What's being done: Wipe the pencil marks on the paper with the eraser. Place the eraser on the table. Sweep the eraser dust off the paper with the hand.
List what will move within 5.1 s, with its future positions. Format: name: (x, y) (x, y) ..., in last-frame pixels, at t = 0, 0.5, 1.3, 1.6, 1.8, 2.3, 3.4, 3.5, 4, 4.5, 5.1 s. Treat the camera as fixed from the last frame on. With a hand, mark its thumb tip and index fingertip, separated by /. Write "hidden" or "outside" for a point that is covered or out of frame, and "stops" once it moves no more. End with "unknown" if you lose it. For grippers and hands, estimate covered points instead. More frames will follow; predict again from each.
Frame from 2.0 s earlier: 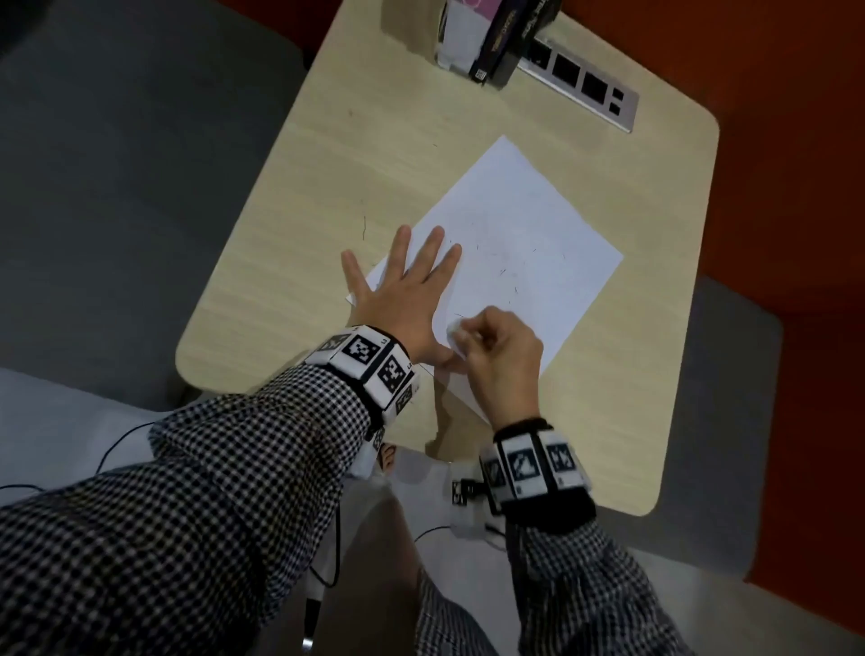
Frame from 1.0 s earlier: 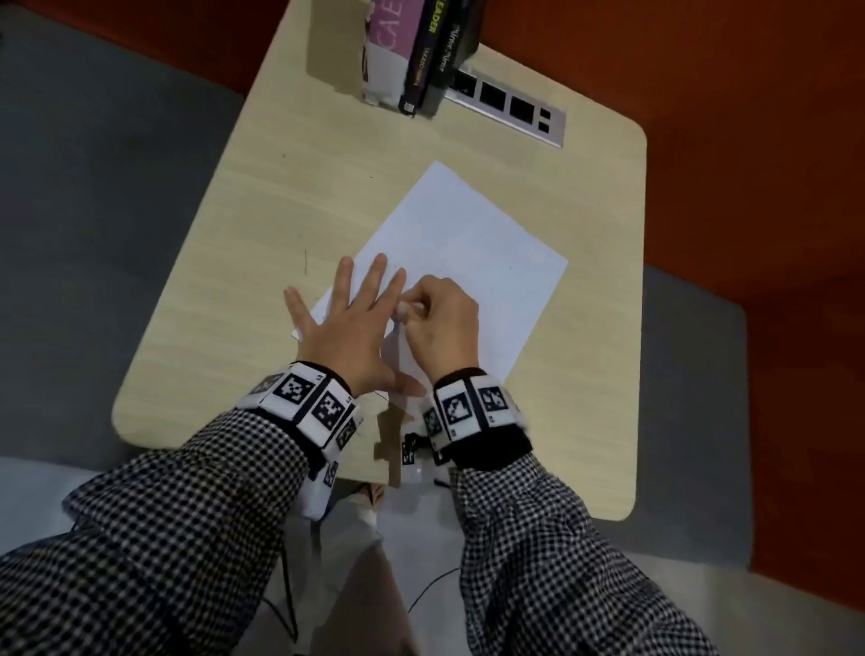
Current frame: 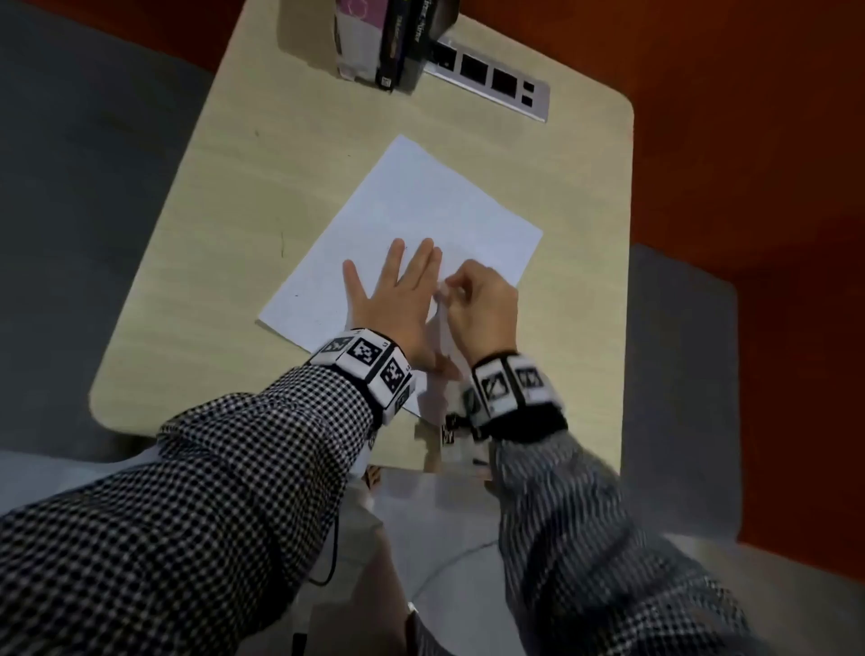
small white eraser: (442, 289) (470, 332) (481, 315) (503, 277) (542, 220) (549, 228) stops
white sheet of paper: (404, 271) (404, 271) (407, 268) (397, 266) (373, 277) (392, 281) (398, 294) (405, 296) (401, 304) (395, 306) (384, 317)
left hand: (460, 367)/(433, 248) (463, 373)/(457, 261) (464, 373)/(456, 258) (462, 374)/(447, 250) (452, 378)/(419, 256) (296, 319)/(237, 244) (262, 352)/(266, 378) (271, 352)/(271, 383) (268, 363)/(282, 386) (293, 360)/(298, 398) (271, 372)/(275, 379)
right hand: (449, 291)/(448, 295) (470, 332)/(475, 338) (482, 314)/(483, 315) (507, 273)/(509, 274) (542, 219)/(549, 223) (416, 331)/(449, 276) (384, 367)/(420, 324) (314, 381)/(345, 321) (287, 353)/(305, 302) (287, 353)/(298, 304) (344, 302)/(373, 261)

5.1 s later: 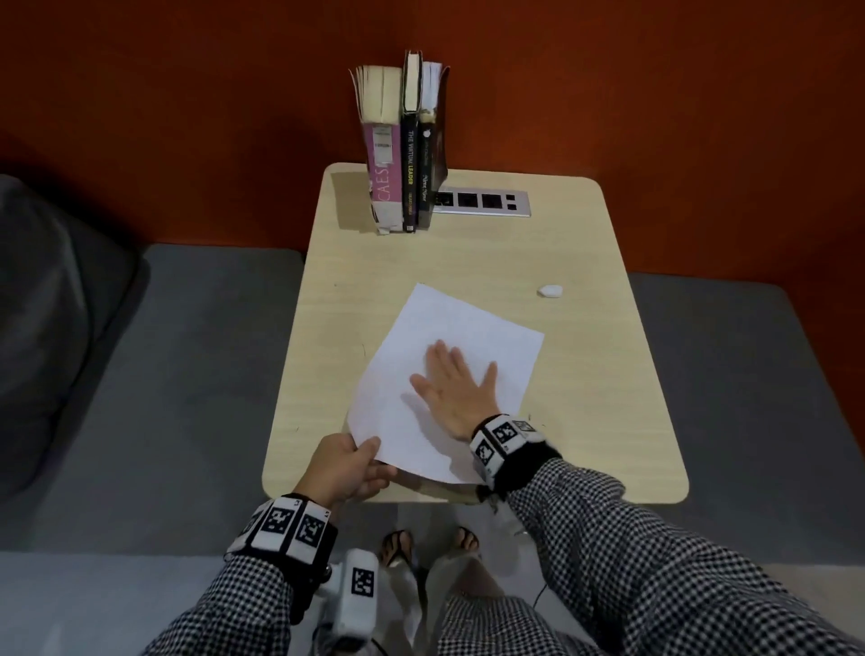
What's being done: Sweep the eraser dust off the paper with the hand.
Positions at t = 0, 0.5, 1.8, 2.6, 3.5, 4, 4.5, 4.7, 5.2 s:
white sheet of paper: (443, 385) (452, 404) (444, 396) (413, 410) (405, 437) (393, 438) (383, 443) (371, 442) (383, 438)
left hand: (374, 440)/(377, 446) (371, 444)/(369, 468) (414, 446)/(411, 476) (365, 470)/(350, 501) (342, 493)/(329, 520) (331, 504)/(320, 527) (321, 502)/(316, 525) (313, 498)/(291, 528) (316, 491)/(296, 520)
right hand: (413, 380)/(427, 348) (407, 436)/(415, 391) (464, 448)/(477, 404) (486, 411)/(501, 372) (404, 408)/(415, 365) (329, 385)/(342, 346) (363, 368)/(379, 331) (420, 354)/(453, 322) (434, 357)/(461, 328)

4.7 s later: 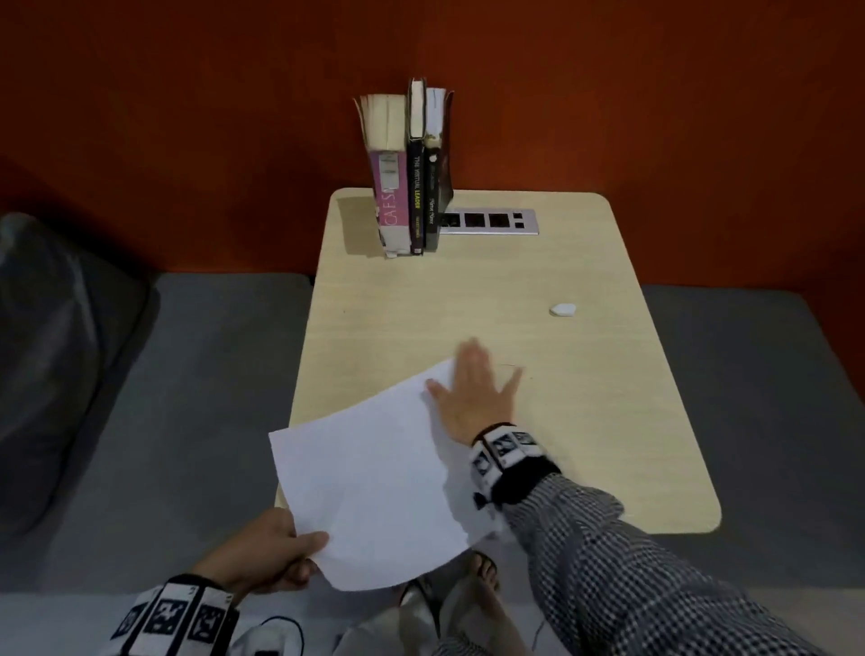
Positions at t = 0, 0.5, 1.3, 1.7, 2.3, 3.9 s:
white sheet of paper: (385, 475) (397, 470) (395, 457) (408, 451) (404, 453) (417, 475)
left hand: (327, 536)/(304, 573) (329, 529)/(310, 564) (333, 518)/(318, 545) (335, 514)/(324, 540) (337, 517)/(323, 542) (343, 532)/(326, 565)
right hand: (433, 380)/(465, 345) (446, 383)/(473, 351) (432, 402)/(446, 364) (428, 533)/(432, 469) (504, 437)/(524, 391) (479, 396)/(502, 360)

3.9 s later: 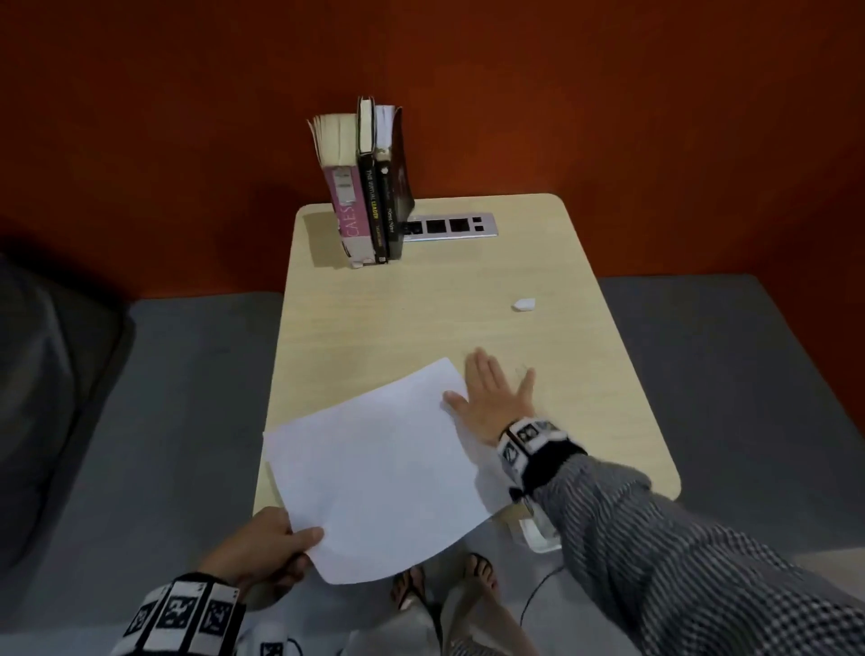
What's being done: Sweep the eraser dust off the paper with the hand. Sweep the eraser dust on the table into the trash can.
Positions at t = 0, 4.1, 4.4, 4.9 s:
white sheet of paper: (388, 471) (401, 332) stops
white plastic trash can: (539, 534) (540, 564) (540, 569) (540, 572)
left hand: (319, 532)/(301, 562) (478, 561)/(491, 563) (473, 574)/(489, 571) (482, 575)/(489, 568)
right hand: (446, 392)/(467, 357) (579, 574)/(578, 580) (565, 414)/(564, 374) (530, 427)/(533, 379)

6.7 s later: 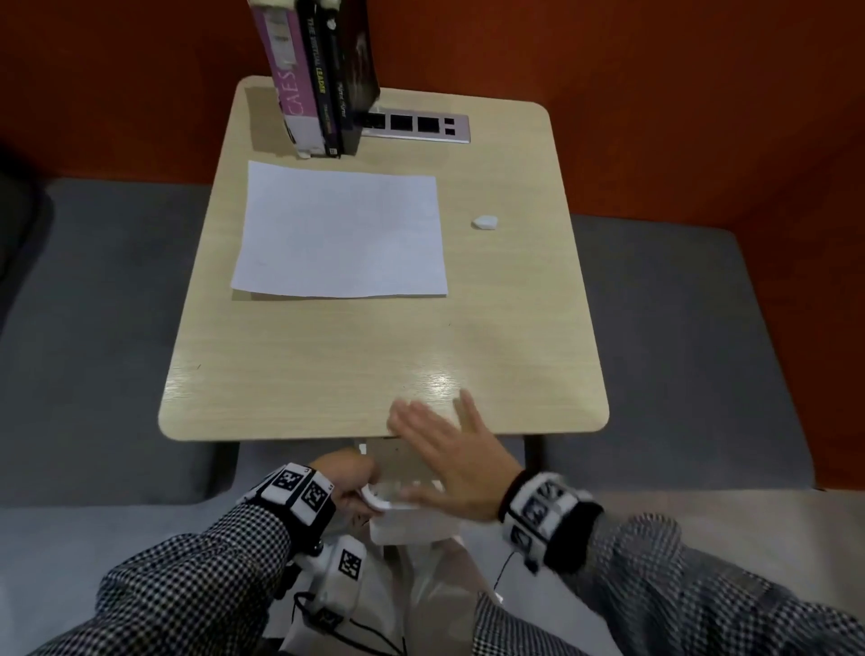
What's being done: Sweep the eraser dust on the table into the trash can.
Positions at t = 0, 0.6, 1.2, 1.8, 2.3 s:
white plastic trash can: (406, 492) (429, 489) (400, 499) (389, 499) (401, 500)
left hand: (373, 482)/(380, 483) (372, 488)/(378, 486) (367, 487)/(378, 489) (357, 491)/(368, 495) (344, 518)/(367, 503)
right hand: (399, 488)/(395, 411) (433, 361)/(445, 309) (407, 518)/(379, 449) (388, 504)/(359, 439) (452, 517)/(450, 473)

